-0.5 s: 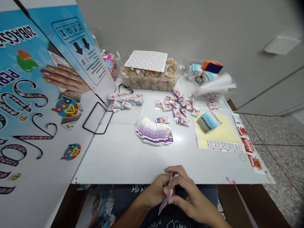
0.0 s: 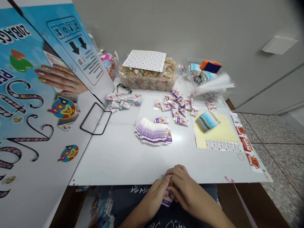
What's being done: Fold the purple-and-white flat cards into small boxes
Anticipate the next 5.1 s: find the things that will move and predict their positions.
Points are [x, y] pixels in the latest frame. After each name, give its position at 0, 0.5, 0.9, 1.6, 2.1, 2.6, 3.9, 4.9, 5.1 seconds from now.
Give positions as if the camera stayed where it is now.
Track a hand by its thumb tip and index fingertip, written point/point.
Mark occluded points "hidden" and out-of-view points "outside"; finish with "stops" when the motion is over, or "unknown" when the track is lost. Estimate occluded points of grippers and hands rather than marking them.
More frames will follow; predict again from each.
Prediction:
purple-and-white card box: [168, 195] [159, 195] [160, 192] [161, 176] [160, 177] [158, 175] [185, 127] stops
purple-and-white card box: [168, 136] [168, 136] [168, 136] [168, 136] [168, 136] [168, 136] [169, 136] [154, 181] [160, 187]
left hand: [170, 176]/[171, 185] [159, 178]/[160, 176] [162, 172]/[163, 177] [165, 171]/[165, 161] [160, 166]/[161, 165] [158, 173]/[160, 162] [160, 169]/[161, 163] [148, 176]/[163, 166] [159, 191]/[171, 167]
right hand: [171, 186]/[167, 188] [160, 187]/[159, 189] [164, 175]/[160, 175] [166, 172]/[164, 175] [165, 172]/[160, 167] [168, 171]/[164, 165] [170, 146]/[167, 132] [164, 204]/[156, 195] [167, 195]/[162, 177]

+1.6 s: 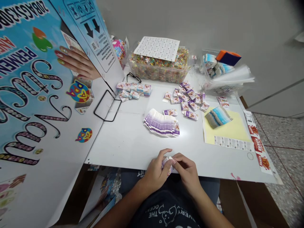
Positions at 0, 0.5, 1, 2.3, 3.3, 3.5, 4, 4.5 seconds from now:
purple-and-white card box: [168, 165] [167, 165] [166, 163] [194, 121] stops
purple-and-white card box: [176, 128] [176, 128] [176, 128] [177, 128] [162, 167] [168, 174] [174, 175] [173, 172]
left hand: [172, 161]/[172, 151] [167, 156]/[168, 155] [165, 162]/[167, 152] [167, 159]/[167, 153] [157, 163]/[170, 155] [167, 177]/[177, 157] [170, 160]/[177, 162] [172, 160]/[170, 163]
right hand: [173, 162]/[171, 164] [172, 162]/[167, 156] [176, 161]/[173, 155] [177, 138]/[175, 124] [170, 189]/[163, 180] [173, 181]/[170, 166] [174, 173]/[171, 175] [175, 167]/[175, 165]

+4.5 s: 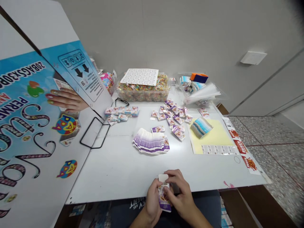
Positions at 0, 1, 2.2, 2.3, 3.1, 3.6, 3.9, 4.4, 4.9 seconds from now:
purple-and-white card box: [164, 193] [171, 178] [169, 179] [170, 178] [183, 137] stops
purple-and-white card box: [165, 144] [165, 144] [165, 144] [165, 144] [164, 145] [164, 146] [158, 175] [161, 196] [160, 201]
left hand: [163, 180]/[162, 183] [173, 171]/[176, 174] [170, 173]/[172, 184] [166, 170]/[167, 183] [165, 174]/[166, 183] [166, 173]/[166, 184] [156, 169]/[167, 172] [162, 196]/[176, 204] [165, 203]/[167, 205]
right hand: [167, 187]/[166, 184] [179, 169]/[185, 176] [172, 177]/[173, 172] [172, 170]/[173, 166] [166, 146]/[164, 142] [166, 149]/[164, 148] [168, 184]/[161, 185] [174, 196]/[166, 188] [164, 205]/[166, 200]

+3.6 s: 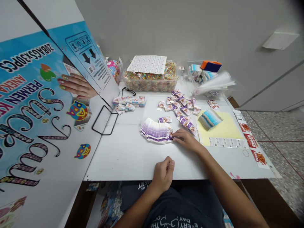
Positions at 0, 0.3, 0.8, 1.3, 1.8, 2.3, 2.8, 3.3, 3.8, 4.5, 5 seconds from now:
purple-and-white card box: [171, 135] [167, 161] [170, 180] [169, 184] [168, 185] [170, 188] [163, 176] [167, 179] [171, 167] [172, 164] [185, 133]
left hand: [173, 160]/[173, 170] [165, 155]/[175, 160] [170, 180]/[183, 187] [173, 186]/[175, 188] [170, 180]/[181, 184] [171, 167]/[177, 168] [162, 165]/[163, 159] [167, 165]/[167, 163] [171, 161]/[175, 159] [169, 162]/[174, 155] [169, 162]/[169, 153]
right hand: [174, 138]/[171, 137] [175, 170]/[168, 170] [181, 181]/[174, 174] [173, 188]/[175, 183] [171, 188]/[170, 190] [172, 176]/[168, 173] [170, 184]/[166, 166] [170, 174]/[171, 174] [177, 161]/[173, 159] [175, 167]/[173, 157] [187, 135]/[194, 125]

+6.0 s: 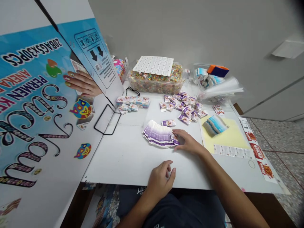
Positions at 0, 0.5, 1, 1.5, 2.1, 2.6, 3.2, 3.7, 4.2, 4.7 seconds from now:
purple-and-white card box: [175, 139] [177, 166] [175, 193] [177, 195] [181, 206] [176, 194] [181, 201] [176, 199] [176, 188] [185, 120]
left hand: [174, 170]/[174, 163] [167, 165]/[175, 165] [180, 188]/[177, 196] [178, 176]/[183, 198] [180, 191]/[183, 192] [172, 184]/[174, 179] [181, 177]/[183, 184] [176, 177]/[178, 181] [170, 173]/[174, 177] [166, 165]/[166, 168]
right hand: [173, 149]/[171, 132] [184, 170]/[179, 163] [179, 202]/[176, 185] [182, 195]/[180, 196] [187, 205]/[180, 199] [180, 198]/[174, 191] [184, 186]/[182, 187] [179, 191]/[175, 186] [181, 177]/[177, 171] [179, 149]/[179, 138]

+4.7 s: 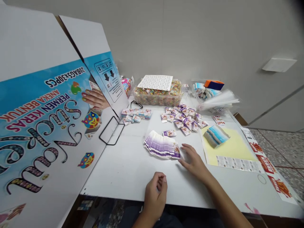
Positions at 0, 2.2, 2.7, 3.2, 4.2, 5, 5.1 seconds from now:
purple-and-white card box: [176, 151] hidden hidden [175, 191] [177, 194] [180, 204] [179, 204]

